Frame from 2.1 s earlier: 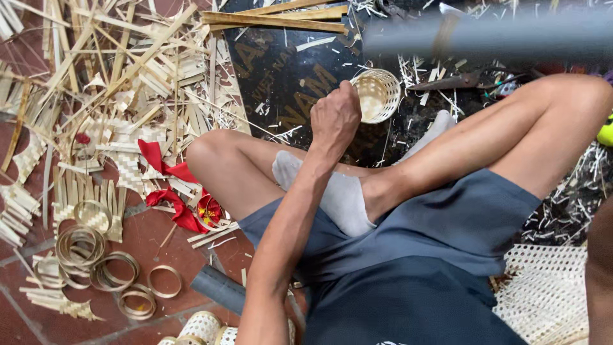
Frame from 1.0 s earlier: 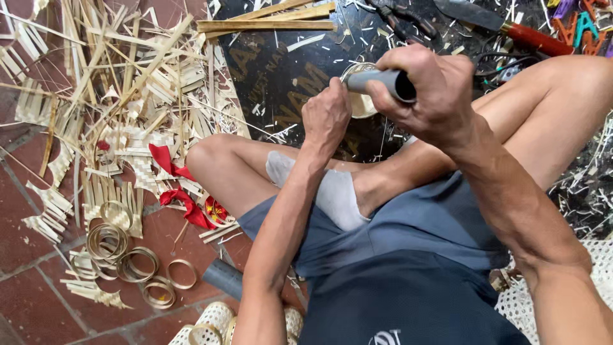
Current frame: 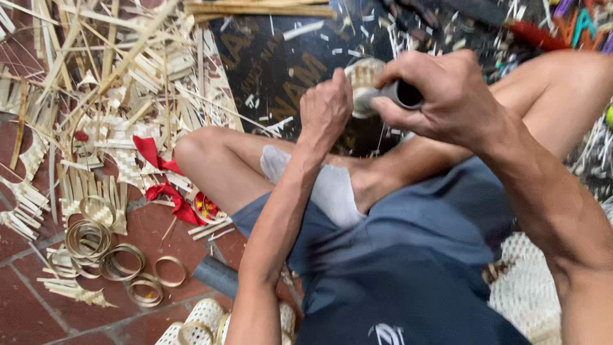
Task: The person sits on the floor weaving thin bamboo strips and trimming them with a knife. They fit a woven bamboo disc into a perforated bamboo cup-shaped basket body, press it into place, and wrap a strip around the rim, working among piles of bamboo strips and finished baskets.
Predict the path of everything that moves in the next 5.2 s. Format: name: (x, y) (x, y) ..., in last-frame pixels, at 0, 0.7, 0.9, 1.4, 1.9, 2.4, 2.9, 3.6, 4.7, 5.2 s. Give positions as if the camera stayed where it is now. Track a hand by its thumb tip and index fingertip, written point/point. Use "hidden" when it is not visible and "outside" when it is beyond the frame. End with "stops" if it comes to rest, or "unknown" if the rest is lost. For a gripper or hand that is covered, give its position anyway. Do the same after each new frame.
small woven bamboo basket: (364, 84) (369, 88) (369, 86) (347, 86) (352, 90) (357, 93) (363, 98) (327, 126) (329, 96) (331, 82)
gray plastic pipe: (391, 97) (405, 84) (394, 78) (396, 94) (381, 100) (395, 101) (386, 84) (368, 53) stops
left hand: (346, 80)/(339, 87) (347, 84)/(343, 87) (346, 82)/(343, 86) (335, 78)/(332, 80) (322, 89)/(322, 90) (326, 82)/(324, 84) (335, 107)/(340, 96) (310, 105)/(312, 92) (318, 75)/(317, 71) (314, 81)/(305, 66)
right hand: (374, 104)/(382, 83) (399, 70)/(415, 59) (382, 69)/(402, 54) (365, 92)/(384, 76) (341, 98)/(361, 80) (354, 96)/(365, 79) unknown

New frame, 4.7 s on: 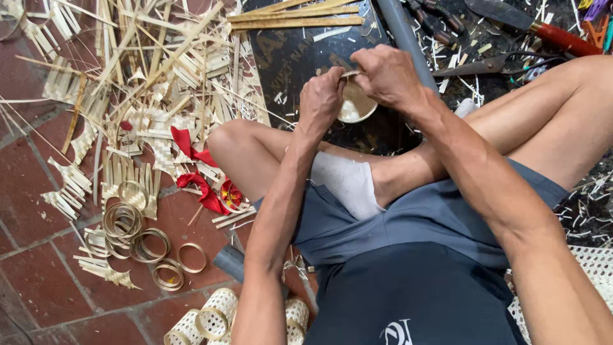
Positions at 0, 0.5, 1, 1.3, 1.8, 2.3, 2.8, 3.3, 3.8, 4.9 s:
small woven bamboo basket: (354, 98) (356, 84) (356, 98) (361, 100) (364, 109) (366, 112) (367, 106) (370, 104) (383, 99) (382, 86)
left hand: (345, 78)/(344, 74) (341, 83)/(333, 69) (334, 100)/(343, 79) (344, 108)/(338, 88) (360, 94)/(349, 94) (354, 98)/(343, 89) (348, 110)/(344, 99) (354, 98)/(352, 93) (366, 101)/(363, 104) (389, 59)/(395, 51)
right hand: (350, 71)/(350, 57) (367, 70)/(372, 63) (376, 83)/(377, 79) (392, 94)/(393, 84) (380, 95)/(383, 85) (381, 109)/(383, 97) (380, 114)/(393, 106) (418, 37)/(422, 46) outside outside

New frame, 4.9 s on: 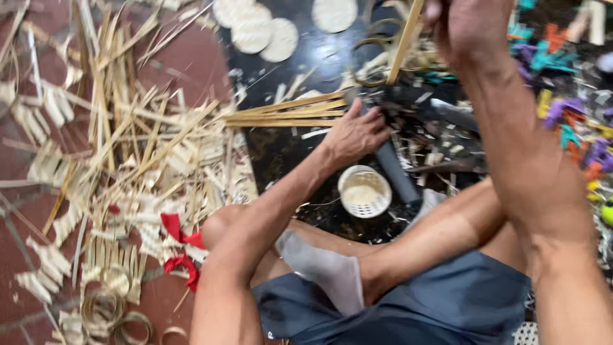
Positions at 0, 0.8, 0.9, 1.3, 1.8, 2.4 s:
gray plastic pipe: (391, 158) (428, 260) (440, 330) (477, 265) outside (453, 280)
long flat bamboo strip: (406, 40) (476, 217) (467, 230) (406, 253) (434, 314) (405, 253)
left hand: (374, 139)/(379, 131) (344, 191)/(371, 183) (342, 209)/(378, 208) (369, 212)/(364, 192) (406, 333)/(423, 310) (396, 275)/(393, 242)
right hand: outside (536, 219)/(512, 203) (575, 222)/(543, 206) (410, 239)/(396, 227) (450, 314)/(440, 310) (417, 254)/(427, 238)

